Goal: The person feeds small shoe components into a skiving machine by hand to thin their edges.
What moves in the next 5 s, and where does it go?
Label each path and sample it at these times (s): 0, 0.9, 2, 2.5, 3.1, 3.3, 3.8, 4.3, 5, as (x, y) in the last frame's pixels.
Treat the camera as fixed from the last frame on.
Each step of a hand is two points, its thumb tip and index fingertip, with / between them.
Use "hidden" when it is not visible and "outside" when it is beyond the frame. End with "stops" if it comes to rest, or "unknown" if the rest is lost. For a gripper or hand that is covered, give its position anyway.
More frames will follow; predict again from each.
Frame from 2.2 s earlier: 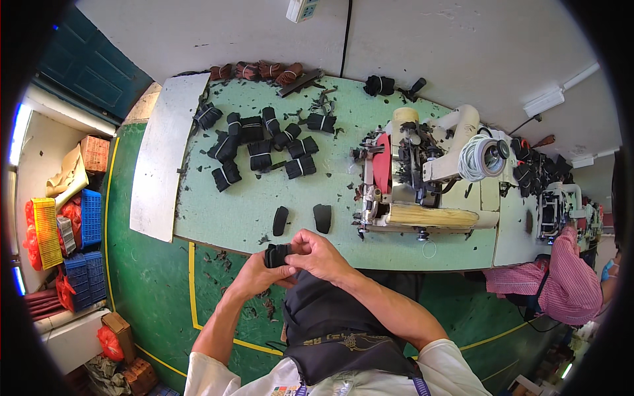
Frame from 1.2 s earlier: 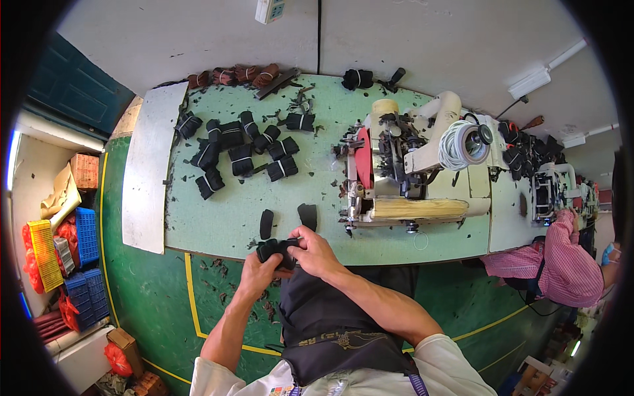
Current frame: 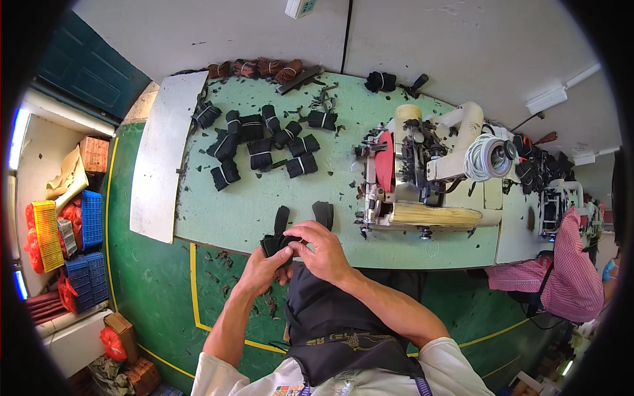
stack of black leather pieces: (277, 245) (290, 241) (349, 255) (353, 257) (355, 253) (365, 260) (367, 246) (393, 200) (386, 202)
left hand: (290, 249)/(293, 253) (301, 257)/(292, 218) (352, 272)/(348, 258) (344, 263)/(345, 254) (349, 257)/(348, 254) (351, 264)/(351, 247) (359, 251)/(363, 237) (388, 206)/(382, 203) (385, 199)/(378, 198)
right hand: (292, 245)/(288, 232) (286, 251)/(296, 240) (353, 260)/(357, 258) (358, 263)/(355, 250) (370, 258)/(370, 252) (368, 264)/(368, 254) (376, 251)/(378, 236) (422, 215)/(422, 212) (432, 212)/(430, 207)

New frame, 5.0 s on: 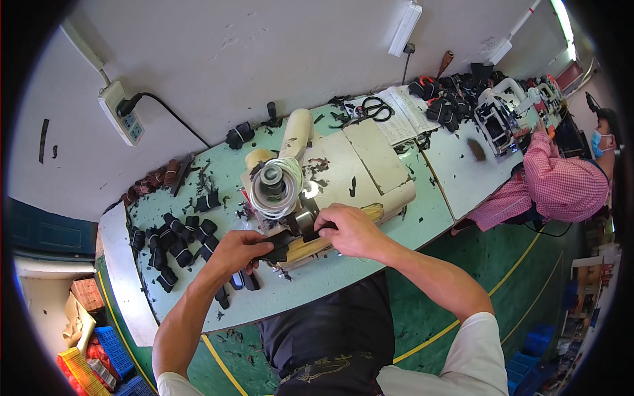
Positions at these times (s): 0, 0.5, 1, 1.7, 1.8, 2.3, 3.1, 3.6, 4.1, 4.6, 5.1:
stack of black leather pieces: (277, 247) (279, 244) (287, 244) (309, 226) (315, 230) (309, 231) (305, 254) (278, 251) (282, 249) stops
left hand: (271, 247)/(272, 246) (274, 244)/(274, 242) (278, 243)/(277, 242) (270, 241)/(270, 240) (267, 241)/(266, 242) (274, 234)/(273, 233) (316, 279)/(300, 250) (274, 254)/(279, 243) (281, 241)/(280, 238) (283, 239)/(284, 235) (280, 238)/(278, 234)
right hand: (323, 233)/(320, 228) (321, 232)/(317, 222) (315, 230)/(313, 220) (320, 227)/(317, 217) (322, 231)/(319, 221) (319, 230)/(316, 222) (311, 258)/(304, 241) (307, 259)/(304, 255) (314, 227)/(314, 217) (314, 232)/(312, 225) (319, 237)/(316, 230)

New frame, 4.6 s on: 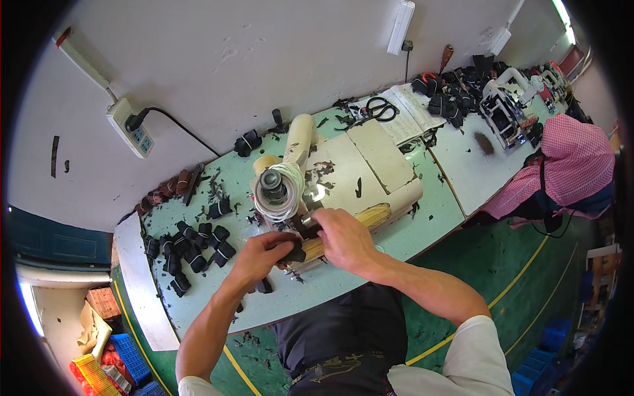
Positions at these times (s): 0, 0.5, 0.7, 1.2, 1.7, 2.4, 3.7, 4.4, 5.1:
stack of black leather pieces: (293, 250) (293, 250) (292, 251) (293, 247) (304, 245) (302, 242) (310, 233) (365, 178) (361, 185)
stack of black leather pieces: (263, 286) (263, 286) (263, 286) (263, 286) (263, 286) (263, 286) (263, 286) (263, 286) (242, 280)
stack of black leather pieces: (239, 307) (239, 307) (239, 307) (239, 307) (239, 307) (239, 307) (239, 307) (239, 307) (211, 290)
left hand: (292, 242)/(294, 238) (289, 241)/(288, 237) (288, 242)/(285, 237) (287, 254)/(288, 241) (293, 243)/(288, 245) (293, 243)/(291, 244) (295, 240)/(290, 231) (233, 301)/(231, 297) (238, 287)/(227, 285)
right hand: (322, 233)/(320, 227) (327, 239)/(325, 232) (326, 239)/(324, 232) (333, 238)/(327, 230) (326, 237)/(320, 231) (322, 237)/(317, 226) (325, 237)/(317, 224) (367, 188)/(368, 172) (261, 285)/(265, 266)

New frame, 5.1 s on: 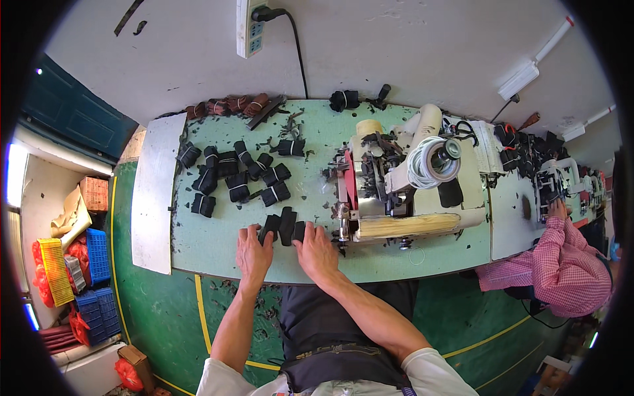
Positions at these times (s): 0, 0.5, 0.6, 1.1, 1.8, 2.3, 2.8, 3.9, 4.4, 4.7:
stack of black leather pieces: (294, 231) (297, 230) (300, 230) (303, 233) (304, 243) (306, 253) (301, 255) (333, 259) (358, 218) (367, 219)
stack of black leather pieces: (269, 229) (262, 222) (262, 222) (277, 241) stops
left hand: (269, 235)/(257, 228) (283, 229)/(275, 223) (287, 230)/(278, 223) (292, 243)/(285, 231) (299, 257)/(295, 240) (296, 262)/(299, 244) (295, 264)/(295, 252) (321, 264)/(325, 251) (352, 214)/(347, 214) (361, 213)/(358, 214)
right hand: (297, 243)/(310, 225) (299, 241)/(309, 230) (300, 241)/(311, 231) (301, 241)/(314, 235) (303, 249)/(301, 245) (315, 256)/(308, 232) (313, 263)/(303, 242) (342, 256)/(338, 249) (407, 216)/(410, 205) (401, 217)/(401, 208)

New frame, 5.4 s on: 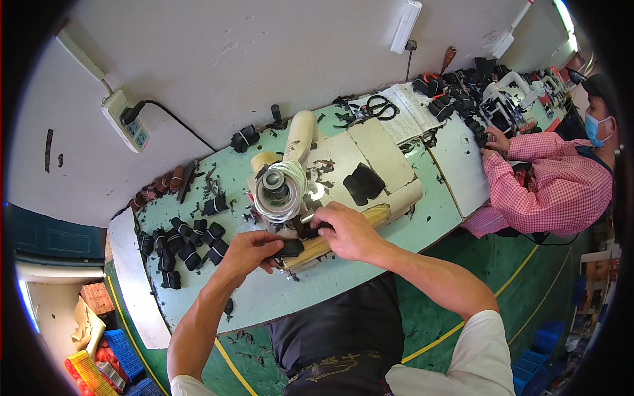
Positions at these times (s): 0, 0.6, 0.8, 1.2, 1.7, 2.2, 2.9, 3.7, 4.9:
stack of black leather pieces: (290, 247) (302, 241) (308, 233) (312, 234) (316, 232) (320, 250) (282, 253) (293, 249) (292, 247)
left hand: (279, 243)/(281, 246) (276, 245)/(277, 245) (282, 240)/(283, 241) (283, 241)/(282, 240) (280, 239)/(279, 238) (320, 276)/(305, 251) (281, 251)/(280, 251) (291, 239)/(287, 238) (288, 246)/(287, 245)
right hand: (322, 233)/(317, 225) (327, 235)/(325, 226) (321, 233)/(317, 223) (321, 235)/(317, 226) (323, 234)/(320, 224) (322, 254)/(315, 234) (318, 241)/(318, 233) stops

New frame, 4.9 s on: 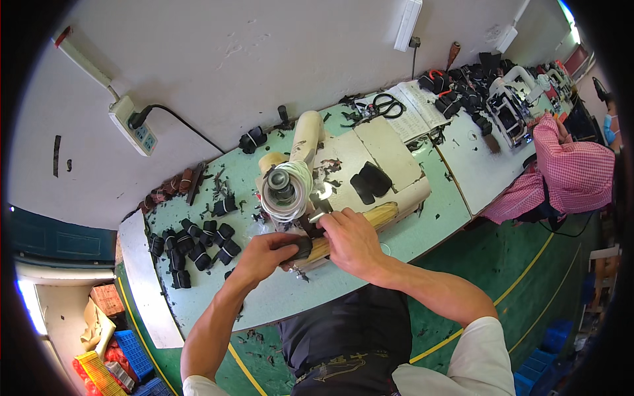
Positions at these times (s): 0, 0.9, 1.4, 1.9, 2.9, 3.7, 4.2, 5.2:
stack of black leather pieces: (301, 246) (307, 237) (313, 231) (336, 217) (368, 193) stops
stack of black leather pieces: (229, 276) (229, 276) (229, 276) (229, 276) (224, 291) (227, 285) (233, 289) (255, 294)
left hand: (298, 244)/(297, 244) (297, 242)/(294, 238) (293, 242)/(293, 234) (280, 244)/(277, 239) (242, 301)/(231, 303) (241, 290)/(229, 281) (247, 294)/(245, 286) (270, 299)/(262, 286)
right hand: (330, 235)/(325, 228) (330, 236)/(325, 227) (334, 236)/(326, 227) (347, 225)/(340, 206) (240, 282)/(238, 267) (248, 281)/(243, 269) (252, 284)/(252, 280) (281, 293)/(266, 285)

